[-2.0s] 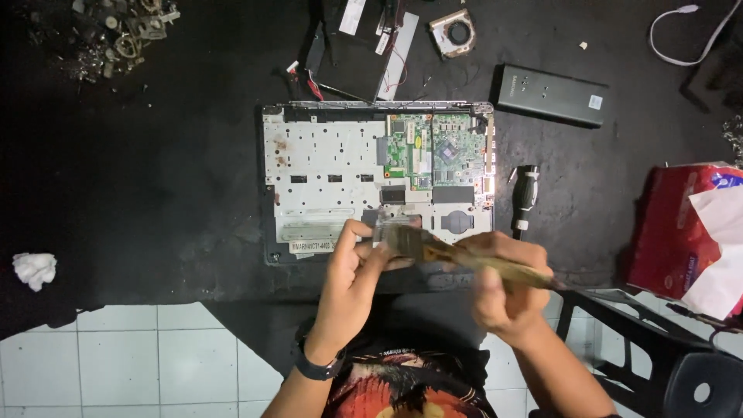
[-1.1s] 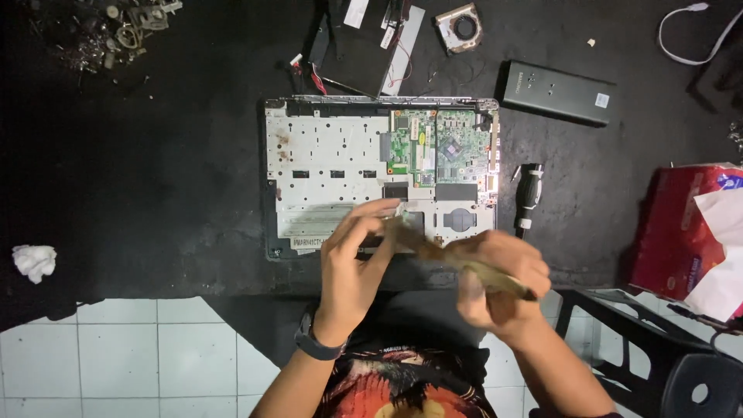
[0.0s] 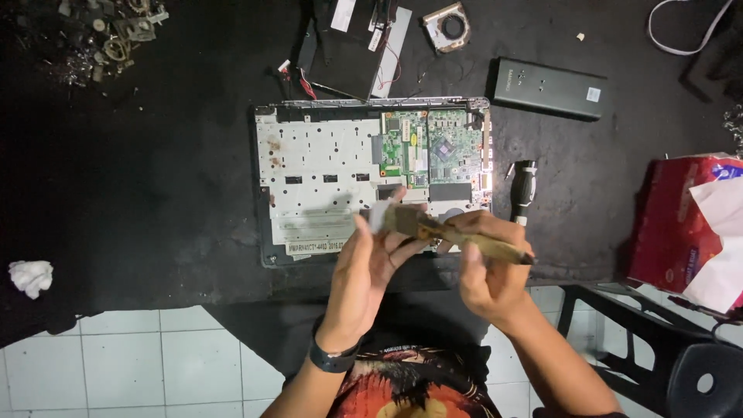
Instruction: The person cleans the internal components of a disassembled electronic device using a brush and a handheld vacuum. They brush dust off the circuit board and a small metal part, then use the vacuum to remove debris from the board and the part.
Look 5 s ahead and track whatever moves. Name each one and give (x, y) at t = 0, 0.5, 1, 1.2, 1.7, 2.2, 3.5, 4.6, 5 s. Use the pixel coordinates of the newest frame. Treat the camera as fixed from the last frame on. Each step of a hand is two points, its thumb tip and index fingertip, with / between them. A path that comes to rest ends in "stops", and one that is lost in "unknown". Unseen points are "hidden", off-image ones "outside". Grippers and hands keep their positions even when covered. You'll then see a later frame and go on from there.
wooden-handled paintbrush: (450, 233) (434, 249) (463, 228) (463, 222) (443, 251) (469, 263) (554, 173) stops
small silver heatsink plate: (382, 216) (389, 218) (394, 221) (395, 226) (396, 218) (388, 215) (447, 137) stops
left hand: (358, 221)/(401, 193) (365, 213)/(409, 190) (388, 229)/(387, 185) (403, 245)/(394, 198) (384, 256)/(384, 201) (374, 230)/(381, 196) (447, 147)/(442, 108) (443, 151)/(436, 120) (442, 151)/(435, 121)
right hand: (463, 244)/(458, 231) (449, 252)/(449, 242) (483, 245)/(474, 235) (472, 240)/(472, 226) (453, 256)/(446, 241) (493, 239)/(475, 250) (464, 167)/(467, 166) (465, 164)/(463, 155) (461, 163)/(460, 155)

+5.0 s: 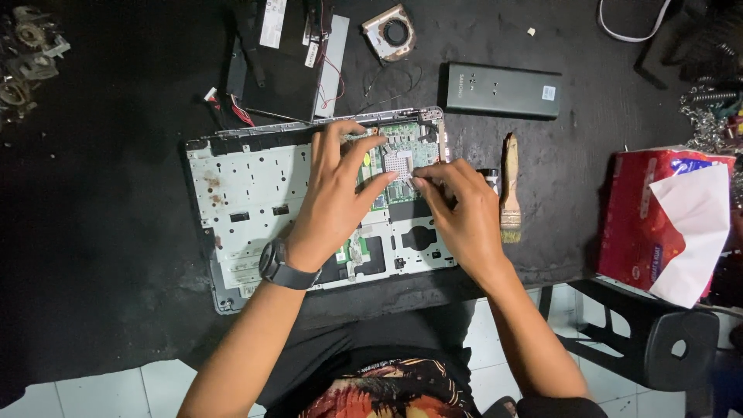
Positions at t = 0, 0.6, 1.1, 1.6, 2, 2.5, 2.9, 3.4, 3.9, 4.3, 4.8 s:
black and silver screwdriver: (490, 183) (490, 183) (490, 183) (562, 131) (600, 66) (578, 62) (569, 64) (504, 114) (476, 141) (475, 146) (473, 155)
left hand: (396, 175)/(384, 143) (398, 175)/(384, 141) (401, 172)/(387, 141) (399, 171)/(387, 142) (393, 169)/(387, 145) (390, 167)/(385, 146) (389, 167)/(385, 147) (397, 171)/(392, 144) (401, 178)/(399, 166) stops
right hand: (418, 183)/(416, 175) (478, 161)/(479, 156) (474, 203)/(500, 204) (580, 126)/(567, 132) (590, 66)/(663, 36) (556, 65)/(644, 26) (549, 68)/(633, 27) (483, 127)/(547, 78) (448, 155)/(524, 104) (448, 157)/(527, 108) (443, 162)/(521, 124)

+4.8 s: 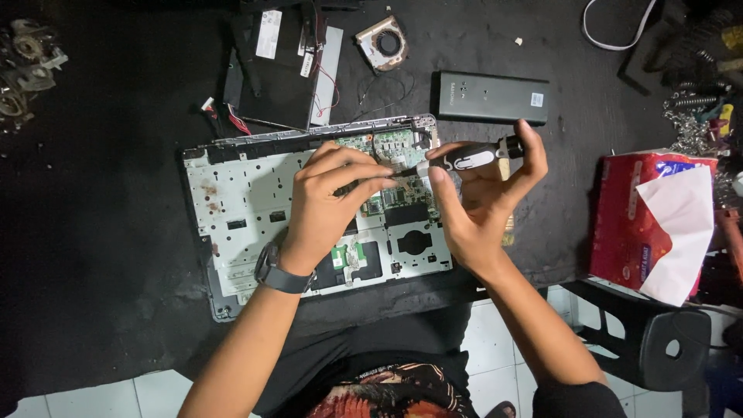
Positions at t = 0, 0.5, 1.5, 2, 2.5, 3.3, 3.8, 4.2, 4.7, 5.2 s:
black and silver screwdriver: (467, 159) (459, 169) (453, 182) (436, 188) (437, 187) (428, 182) (429, 188) (436, 183) (430, 186) (426, 187)
right hand: (438, 167)/(512, 129) (425, 181)/(507, 149) (431, 195)/(481, 160) (432, 197)/(452, 169) (428, 196)/(457, 162) (424, 197)/(435, 160) (412, 195)/(429, 167) (420, 190)/(441, 160) (416, 194)/(436, 165) (414, 194)/(440, 165)

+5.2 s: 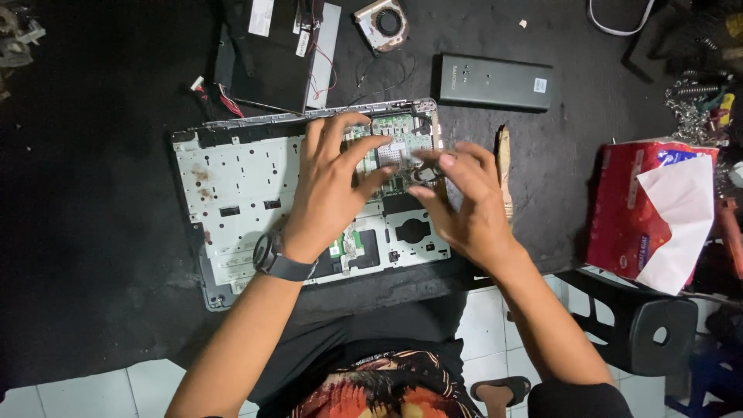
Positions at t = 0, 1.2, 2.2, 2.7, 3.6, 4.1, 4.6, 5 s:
black and silver screwdriver: (427, 173) (430, 170) (431, 167) (434, 174) (437, 174) (585, 40) (572, 52) (476, 121)
left hand: (391, 168)/(390, 144) (394, 169)/(388, 145) (393, 167)/(382, 137) (392, 166)/(383, 137) (396, 167)/(382, 136) (394, 168)/(381, 136) (395, 164)/(381, 130) (400, 167)/(396, 143)
right hand: (413, 181)/(443, 150) (420, 184)/(460, 163) (429, 186)/(456, 151) (424, 188)/(458, 162) (422, 188)/(458, 153) (547, 48)/(642, 18) (530, 59)/(629, 28) (443, 141)/(523, 87)

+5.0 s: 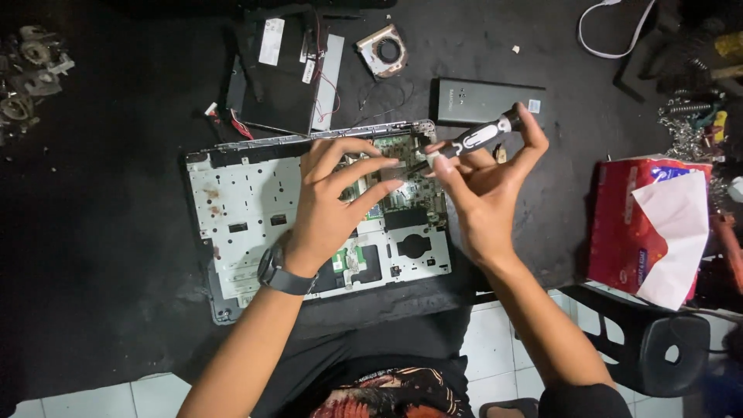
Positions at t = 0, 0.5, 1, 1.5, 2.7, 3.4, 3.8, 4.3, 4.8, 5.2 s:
black and silver screwdriver: (470, 140) (468, 144) (461, 159) (450, 171) (419, 136) (404, 143) (400, 143) (392, 144) (401, 146) (393, 145)
left hand: (399, 184)/(395, 161) (398, 182)/(397, 168) (395, 182)/(391, 172) (395, 182)/(391, 177) (390, 183)/(371, 158) stops
right hand: (439, 160)/(513, 109) (435, 162)/(511, 116) (428, 171)/(504, 142) (424, 183)/(495, 158) (402, 152)/(454, 109) (397, 157)/(432, 119) (390, 155)/(411, 122) (388, 157)/(409, 119) (387, 155)/(417, 122) (384, 154)/(400, 122)

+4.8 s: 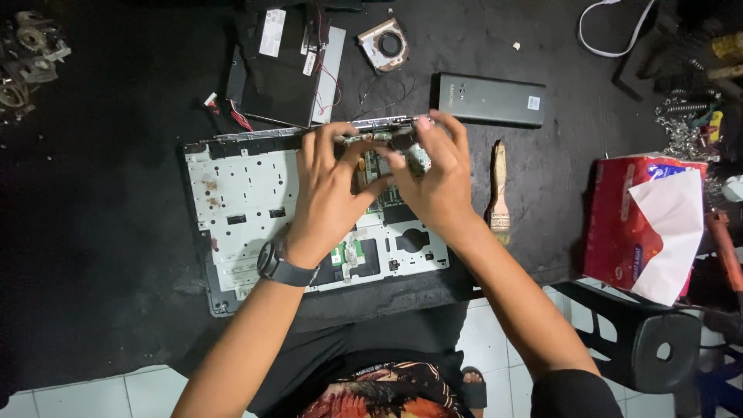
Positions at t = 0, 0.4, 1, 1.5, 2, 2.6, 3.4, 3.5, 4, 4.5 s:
black and silver screwdriver: (402, 139) (394, 138) (404, 134) (400, 133) (401, 133) (396, 140) (408, 128) (407, 126) (388, 133) (395, 129)
right hand: (387, 149)/(419, 115) (384, 148)/(402, 115) (388, 146)/(416, 106) (388, 150)/(419, 113) (386, 146)/(416, 105) (384, 153)/(403, 117) (399, 150)/(433, 105) (399, 147)/(434, 102) (386, 157)/(403, 105) (388, 148)/(409, 109)

